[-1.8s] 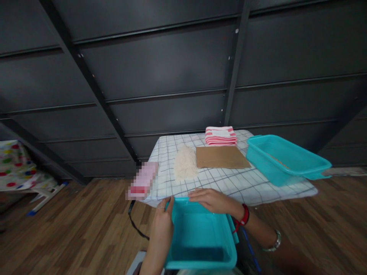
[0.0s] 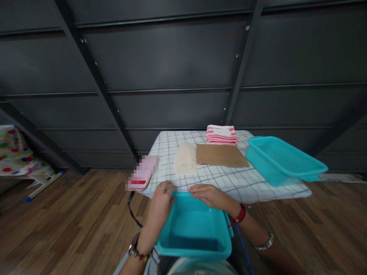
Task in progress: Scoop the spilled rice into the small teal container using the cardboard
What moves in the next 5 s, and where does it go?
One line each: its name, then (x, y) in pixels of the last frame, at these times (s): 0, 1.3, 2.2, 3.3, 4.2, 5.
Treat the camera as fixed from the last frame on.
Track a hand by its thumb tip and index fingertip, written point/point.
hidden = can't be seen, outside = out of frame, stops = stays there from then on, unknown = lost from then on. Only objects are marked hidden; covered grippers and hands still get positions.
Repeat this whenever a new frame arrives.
left hand: (170, 197)/(176, 189) (171, 195)/(179, 191) (169, 198)/(173, 193) (166, 194)/(170, 192) (165, 196)/(171, 195) (175, 194)/(179, 190)

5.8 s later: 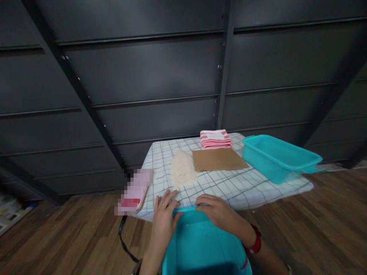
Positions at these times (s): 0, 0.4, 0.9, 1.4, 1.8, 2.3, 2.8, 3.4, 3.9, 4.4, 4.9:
brown cardboard sheet: (218, 160) (218, 160) (218, 160) (218, 160) (218, 160) (218, 160) (217, 158) (216, 152) (216, 162) stops
left hand: (174, 211)/(179, 206) (176, 210)/(181, 207) (175, 212)/(178, 199) (174, 212)/(173, 194) (177, 212)/(179, 200) (177, 212)/(179, 200) (177, 212)/(179, 198) (176, 211)/(179, 201) (177, 211)/(178, 200) (177, 212)/(178, 201) (164, 214)/(180, 197)
right hand: (198, 212)/(194, 214) (207, 201)/(201, 201) (207, 208)/(199, 210) (207, 208)/(197, 211) (207, 207)/(197, 210) (209, 200)/(200, 201) (219, 167)/(216, 166) (217, 153)/(215, 151) (210, 186)/(208, 186) (205, 201)/(206, 206) (210, 202)/(209, 205)

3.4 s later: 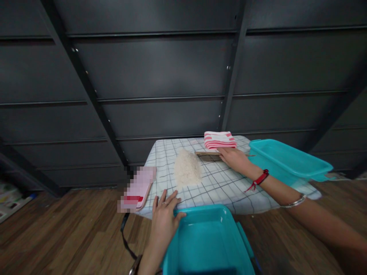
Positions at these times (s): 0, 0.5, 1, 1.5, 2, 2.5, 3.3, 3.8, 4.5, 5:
small teal plastic container: (206, 244) (207, 246) (207, 249) (212, 247) (208, 252) (204, 255) (204, 250) stops
brown cardboard sheet: (222, 154) (221, 164) stops
left hand: (179, 212)/(182, 202) (179, 212)/(181, 200) (179, 212)/(181, 201) (166, 214)/(184, 197) (163, 214)/(184, 196) (160, 224)/(169, 197) (161, 224)/(169, 195) (163, 221)/(170, 197) (163, 221)/(172, 200) (162, 222)/(171, 202)
right hand: (222, 155)/(220, 153) (215, 189)/(212, 188) (209, 203)/(210, 208) (215, 205)/(213, 208) (213, 208)/(211, 211) (212, 220)/(213, 225) (236, 220)/(224, 221) (233, 218)/(222, 219) (229, 215)/(221, 219) (228, 213)/(222, 220)

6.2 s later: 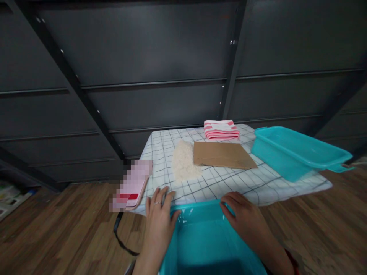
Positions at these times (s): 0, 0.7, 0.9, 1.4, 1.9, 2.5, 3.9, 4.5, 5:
small teal plastic container: (209, 244) (212, 243) (213, 243) (213, 247) (204, 243) (209, 257) (205, 256) (207, 253) (207, 252)
left hand: (170, 207)/(174, 194) (175, 209)/(180, 191) (184, 214)/(186, 189) (175, 212)/(184, 194) (177, 210)/(187, 208) (179, 211)/(183, 210) (175, 213)/(181, 211) (177, 207)/(182, 210) (174, 208)/(178, 195)
right hand: (225, 200)/(221, 208) (219, 205)/(207, 201) (216, 204)/(202, 198) (218, 205)/(204, 200) (227, 208)/(207, 204) (218, 203)/(202, 204) (214, 208)/(209, 215) stops

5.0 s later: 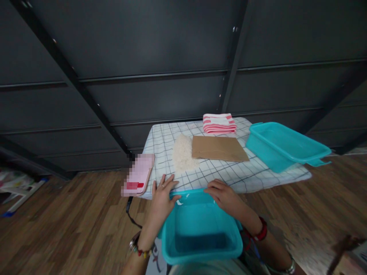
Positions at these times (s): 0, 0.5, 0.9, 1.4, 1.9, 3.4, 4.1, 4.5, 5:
brown cardboard sheet: (218, 148) (218, 148) (218, 148) (218, 148) (218, 148) (218, 148) (218, 141) (227, 137) (227, 137)
right hand: (209, 192)/(204, 197) (199, 191)/(190, 185) (198, 191)/(190, 182) (205, 191)/(194, 183) (204, 190)/(195, 181) (224, 160)/(218, 151) (222, 148)/(218, 146) (233, 135)/(230, 134) (229, 139)/(224, 138)

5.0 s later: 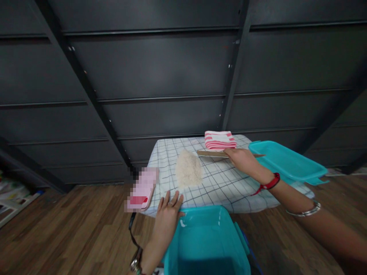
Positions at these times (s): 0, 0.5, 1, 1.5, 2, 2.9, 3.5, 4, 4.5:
brown cardboard sheet: (229, 154) (230, 167) (230, 170) (239, 171) (233, 183) (234, 178) stops
right hand: (231, 156)/(225, 155) (239, 168)/(226, 167) (237, 172)/(225, 172) (246, 172)/(233, 170) (239, 183)/(227, 184) (242, 178)/(230, 177) (245, 189)/(234, 185) (228, 216)/(221, 213) (227, 215)/(219, 213)

